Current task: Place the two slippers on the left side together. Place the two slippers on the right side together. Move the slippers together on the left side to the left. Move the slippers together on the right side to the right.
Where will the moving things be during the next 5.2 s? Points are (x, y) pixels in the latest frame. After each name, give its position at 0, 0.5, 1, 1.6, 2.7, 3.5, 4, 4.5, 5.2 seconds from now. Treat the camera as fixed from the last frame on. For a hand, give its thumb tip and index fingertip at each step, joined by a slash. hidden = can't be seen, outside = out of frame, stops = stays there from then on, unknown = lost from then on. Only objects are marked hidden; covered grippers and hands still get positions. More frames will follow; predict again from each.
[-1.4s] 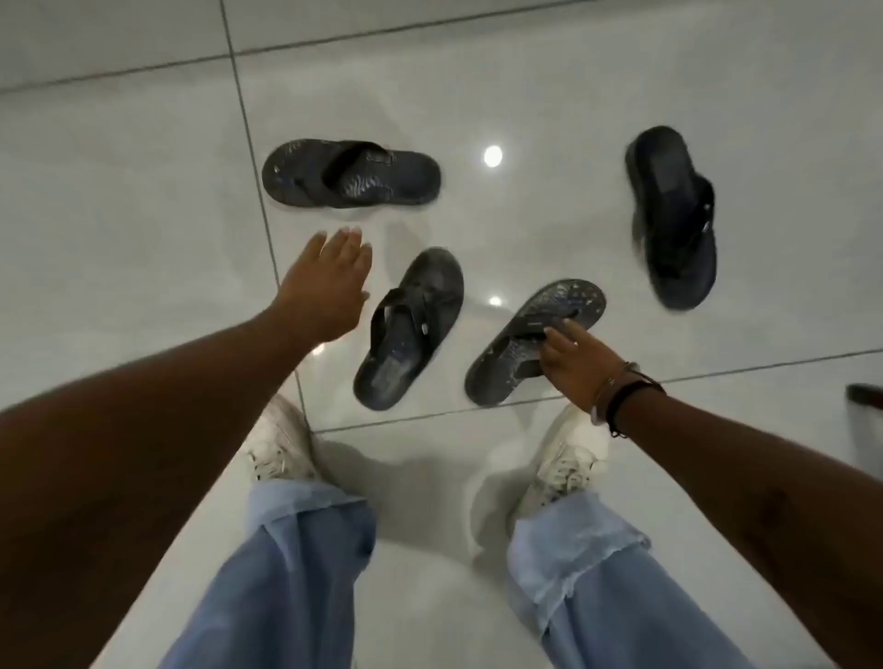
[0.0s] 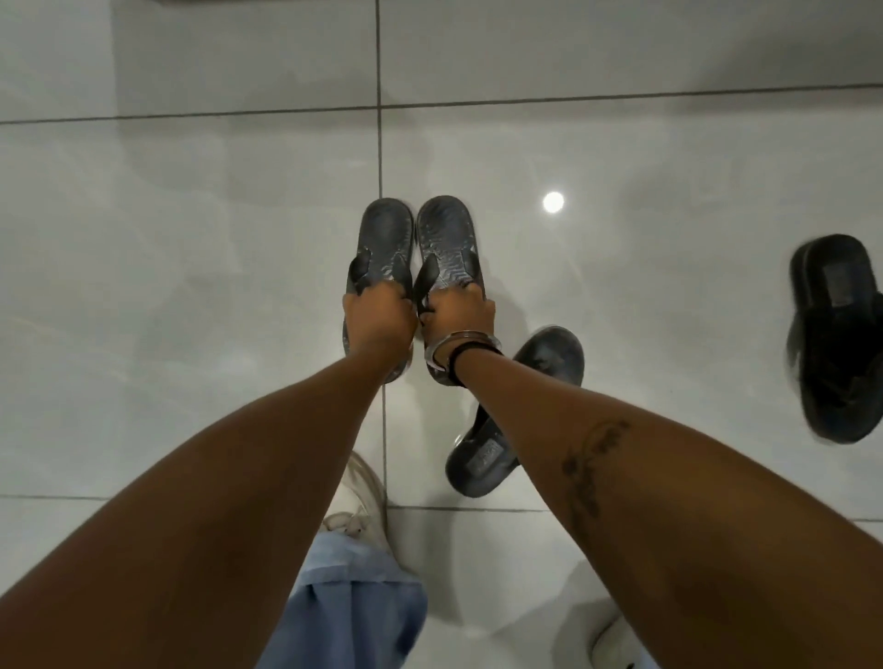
worn black flip-flop with white specks: (382, 286) (388, 289) (388, 289) (388, 289) (353, 244) (348, 195) stops
worn black flip-flop with white specks: (451, 286) (459, 292) (459, 292) (459, 292) (419, 248) (418, 194) (426, 191) stops
black flip-flop with heel logo: (513, 411) (519, 395) (618, 416) (714, 354) (716, 346) (716, 346) (716, 346) (724, 363) (759, 207)
black flip-flop with heel logo: (839, 338) (839, 338) (841, 346) (816, 345) (815, 344) (815, 344) (815, 344) (818, 345) (841, 200)
left hand: (396, 295)/(403, 305) (523, 366)/(503, 394) (665, 406)/(649, 397) (768, 383)/(761, 394) (391, 230)/(382, 241) (404, 160)/(361, 180) (464, 176)/(419, 172) (642, 302)/(605, 265) (643, 317)/(610, 265)
right hand: (428, 309)/(431, 306) (756, 333)/(776, 298) (842, 392)/(823, 391) (801, 396)/(797, 390) (543, 330)/(543, 260) (540, 334)/(543, 261) (639, 290)/(686, 260) (771, 363)/(774, 389) (838, 202)/(842, 194)

